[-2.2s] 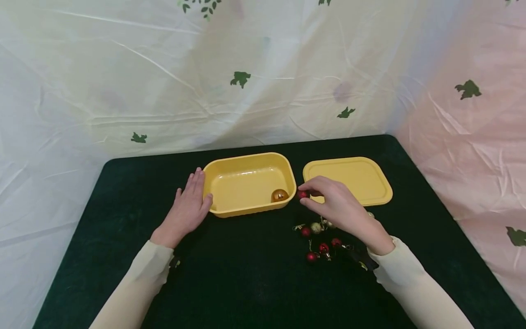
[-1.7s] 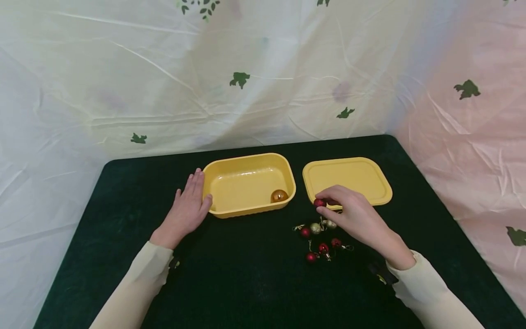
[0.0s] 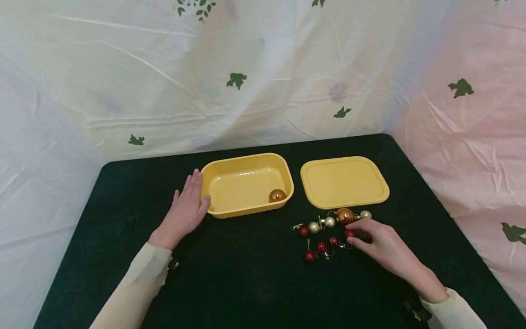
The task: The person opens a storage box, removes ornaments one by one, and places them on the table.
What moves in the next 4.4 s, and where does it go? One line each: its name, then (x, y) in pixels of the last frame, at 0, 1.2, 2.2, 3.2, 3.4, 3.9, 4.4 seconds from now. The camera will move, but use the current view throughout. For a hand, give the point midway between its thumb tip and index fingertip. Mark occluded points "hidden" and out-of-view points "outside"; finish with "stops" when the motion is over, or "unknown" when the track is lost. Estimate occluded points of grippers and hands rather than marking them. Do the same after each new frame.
right hand: (348, 234) (354, 233) (344, 211) (293, 191) (287, 188) (272, 187) (268, 192)

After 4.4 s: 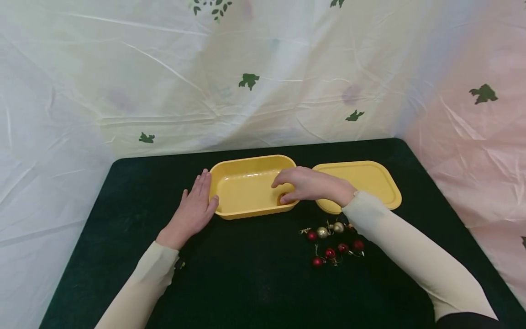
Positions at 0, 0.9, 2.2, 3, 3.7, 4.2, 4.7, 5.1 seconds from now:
large shiny gold ball ornament: (284, 199) (280, 193) (280, 193) (282, 188) (298, 185) (311, 185) (330, 187) (349, 189)
right hand: (278, 195) (274, 199) (275, 199) (277, 191) (293, 185) (307, 186) (326, 189) (346, 189)

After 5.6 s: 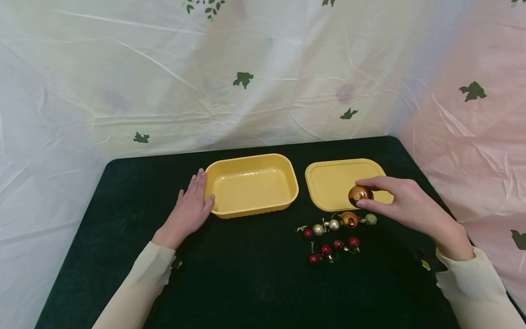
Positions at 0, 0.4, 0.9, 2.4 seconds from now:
large shiny gold ball ornament: (361, 196) (368, 208) (376, 221) (371, 238)
right hand: (358, 194) (366, 205) (373, 219) (378, 222)

